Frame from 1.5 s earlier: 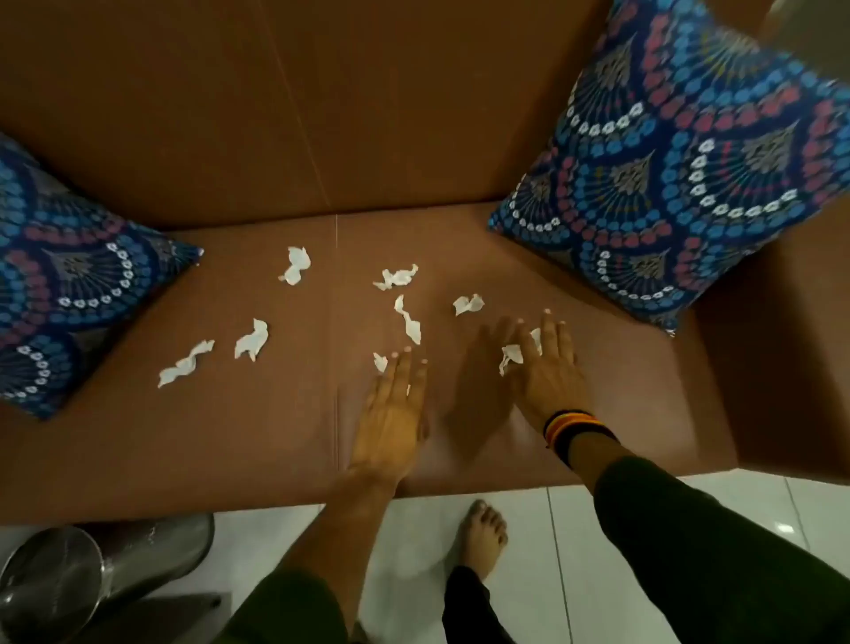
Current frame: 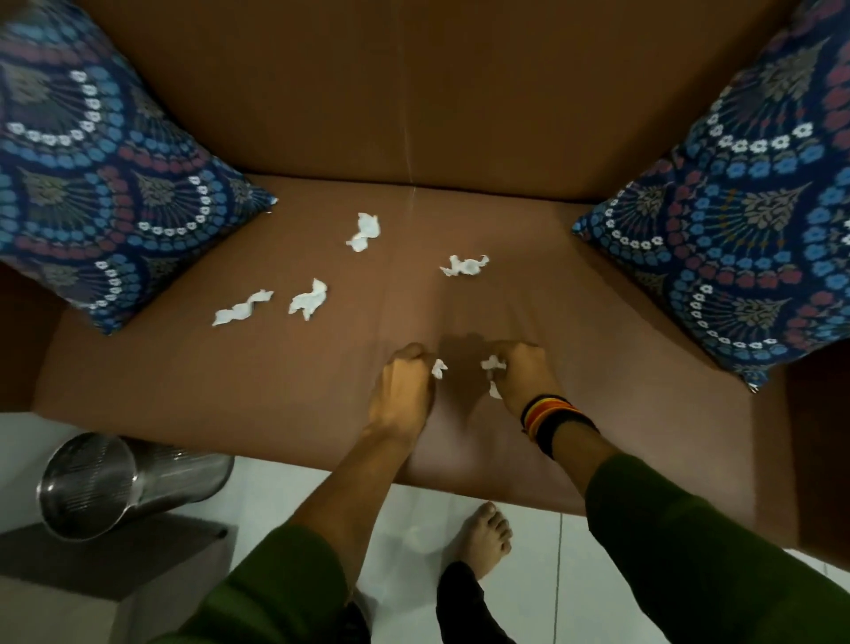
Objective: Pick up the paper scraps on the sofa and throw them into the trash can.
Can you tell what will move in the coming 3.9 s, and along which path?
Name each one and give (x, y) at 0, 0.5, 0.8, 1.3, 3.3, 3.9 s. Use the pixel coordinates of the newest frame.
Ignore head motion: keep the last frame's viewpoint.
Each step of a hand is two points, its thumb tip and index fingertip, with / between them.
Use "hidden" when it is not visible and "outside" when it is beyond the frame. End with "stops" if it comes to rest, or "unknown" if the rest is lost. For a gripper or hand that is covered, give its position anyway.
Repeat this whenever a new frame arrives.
white paper scraps: (438, 368) (141, 461) (22, 505) hidden hidden hidden
white paper scraps: (494, 372) (242, 427) (85, 479) hidden hidden hidden
white paper scraps: (242, 309) (242, 309) (242, 309) (242, 309) (242, 302) (64, 451)
white paper scraps: (364, 232) (364, 232) hidden hidden (311, 312) (102, 420)
left hand: (421, 375)/(431, 365) (141, 469)/(155, 462) (34, 520)/(49, 501) (92, 513)/(74, 484) (231, 312)/(232, 283) (28, 472)/(46, 458)
right hand: (502, 380)/(488, 371) (244, 424)/(234, 422) (81, 484)/(76, 481) (70, 503)/(48, 466) (312, 312)/(313, 311) (77, 429)/(72, 431)

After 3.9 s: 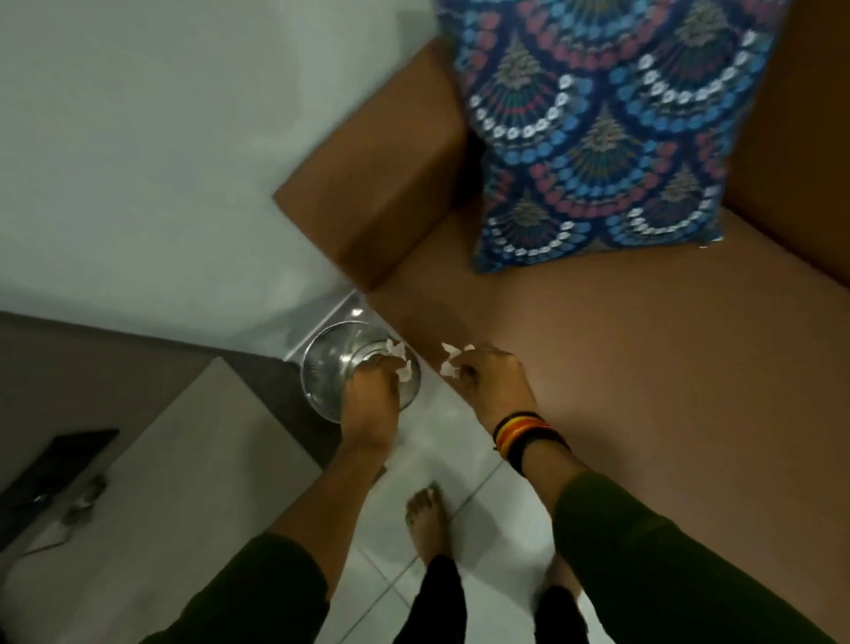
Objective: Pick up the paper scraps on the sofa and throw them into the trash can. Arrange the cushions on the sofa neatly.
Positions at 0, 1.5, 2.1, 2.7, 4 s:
blue patterned cushion: (604, 126) (613, 97) outside outside outside
left hand: (388, 373)/(397, 364) (559, 106)/(510, 117) outside/(785, 138) outside outside
right hand: (464, 372)/(450, 365) (767, 51)/(765, 98) outside outside outside

